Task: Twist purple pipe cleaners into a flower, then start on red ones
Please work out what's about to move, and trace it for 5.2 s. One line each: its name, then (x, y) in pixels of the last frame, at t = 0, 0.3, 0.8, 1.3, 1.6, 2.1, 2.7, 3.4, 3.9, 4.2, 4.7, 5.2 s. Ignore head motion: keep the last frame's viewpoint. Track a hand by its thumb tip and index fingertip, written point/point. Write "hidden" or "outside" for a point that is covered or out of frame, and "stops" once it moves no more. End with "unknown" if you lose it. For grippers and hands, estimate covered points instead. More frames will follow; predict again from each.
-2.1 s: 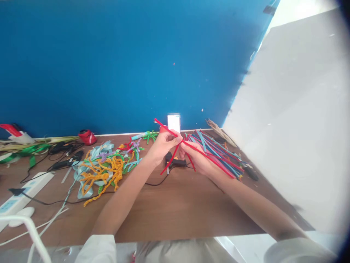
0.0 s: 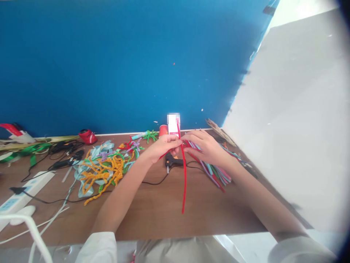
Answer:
left hand: (185, 142)/(180, 148) (188, 140)/(181, 148) (188, 140)/(186, 143) (188, 139)/(184, 145) (190, 137)/(185, 142) (189, 137)/(186, 142) (188, 139)/(185, 141) (189, 140)/(184, 143) (189, 142)/(183, 145) (187, 144)/(182, 144) (183, 144)/(184, 148) (183, 144)/(184, 148)
right hand: (184, 149)/(181, 142) (185, 146)/(183, 141) (185, 143)/(184, 142) (186, 146)/(183, 141) (187, 144)/(186, 143) (189, 143)/(187, 142) (188, 144)/(185, 144) (186, 145)/(187, 150) (183, 146)/(187, 150) (183, 146)/(187, 151) (181, 147)/(187, 154) (181, 148)/(186, 155)

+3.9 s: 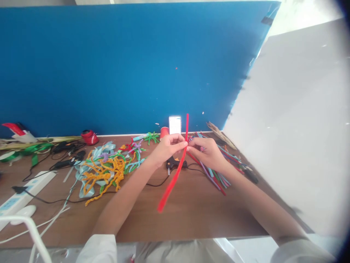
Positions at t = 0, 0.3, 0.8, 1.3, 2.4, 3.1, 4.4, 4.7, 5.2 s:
right hand: (185, 147)/(189, 152) (185, 148)/(190, 153) (184, 149)/(189, 156) (184, 149)/(188, 156) (188, 145)/(185, 145) (190, 152)/(186, 155) (188, 143)/(190, 146) stops

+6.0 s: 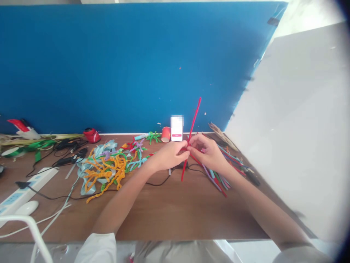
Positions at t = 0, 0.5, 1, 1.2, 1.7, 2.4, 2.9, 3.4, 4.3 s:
left hand: (188, 153)/(185, 156) (186, 153)/(187, 155) (190, 154)/(192, 156) (192, 153)/(193, 155) (190, 148)/(188, 152) (189, 145)/(189, 148) (191, 145)/(189, 149) stops
right hand: (188, 147)/(189, 147) (187, 149)/(188, 149) (190, 147)/(192, 150) (191, 147)/(194, 149) (190, 146)/(189, 149) (192, 143)/(191, 145) (192, 143)/(190, 147) (194, 141)/(192, 142) (189, 150)/(190, 155)

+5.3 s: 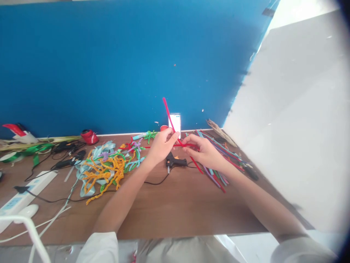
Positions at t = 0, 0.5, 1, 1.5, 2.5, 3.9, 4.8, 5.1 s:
red pipe cleaners twisted together: (181, 145) (183, 142) (184, 143) (183, 141) (181, 143) (187, 142) (190, 139) (189, 138)
left hand: (180, 132)/(177, 140) (182, 140)/(180, 149) (186, 142)/(184, 148) (188, 143)/(186, 146) (181, 149)/(180, 156) (182, 146)/(184, 149) (186, 146)/(194, 136) (184, 141)/(191, 139)
right hand: (185, 148)/(183, 147) (186, 145)/(181, 145) (187, 144)/(190, 151) (186, 144)/(189, 150) (182, 147)/(185, 150) (187, 138)/(191, 146) (187, 140)/(192, 150) (185, 145)/(187, 154)

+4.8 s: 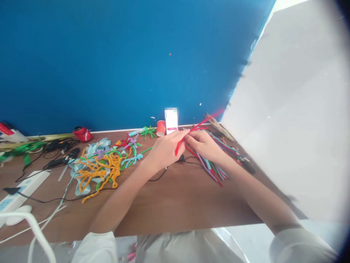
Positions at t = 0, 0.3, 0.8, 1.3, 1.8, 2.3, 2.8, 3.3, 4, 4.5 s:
red pipe cleaners twisted together: (187, 134) (186, 133) (176, 130) (177, 130) (180, 131) (185, 135) (186, 134) (184, 133) (183, 132) (187, 133)
left hand: (183, 142)/(191, 132) (181, 136)/(189, 135) (178, 129)/(177, 129) (182, 129)/(177, 130) (183, 130)/(181, 132) (186, 136)/(186, 137) (183, 142)/(185, 148) (188, 139)/(185, 148) (186, 134)/(182, 148) (189, 142)/(183, 154)
right hand: (184, 136)/(189, 146) (181, 141)/(184, 150) (184, 146)/(172, 141) (182, 142)/(175, 135) (184, 141)/(177, 140) (186, 132)/(186, 137) (186, 134)/(183, 131) (187, 134)/(185, 129) (186, 137)/(181, 138) (186, 133)/(186, 130)

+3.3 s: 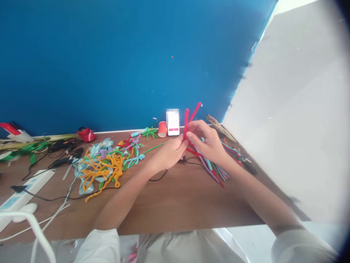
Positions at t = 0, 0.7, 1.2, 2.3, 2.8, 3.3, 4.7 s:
red pipe cleaners twisted together: (185, 134) (184, 132) (188, 133) (201, 135) (199, 136) (197, 137) (194, 134)
left hand: (189, 139)/(186, 148) (187, 135)/(183, 148) (191, 142)/(185, 154) (190, 145)/(183, 158) (187, 148)/(187, 155) (183, 151)/(177, 156) (179, 143)/(177, 150)
right hand: (188, 134)/(186, 129) (188, 137)/(183, 139) (187, 134)/(187, 130) (188, 130)/(176, 144) (185, 131)/(176, 147) (185, 132)/(181, 145) (183, 135)/(184, 141)

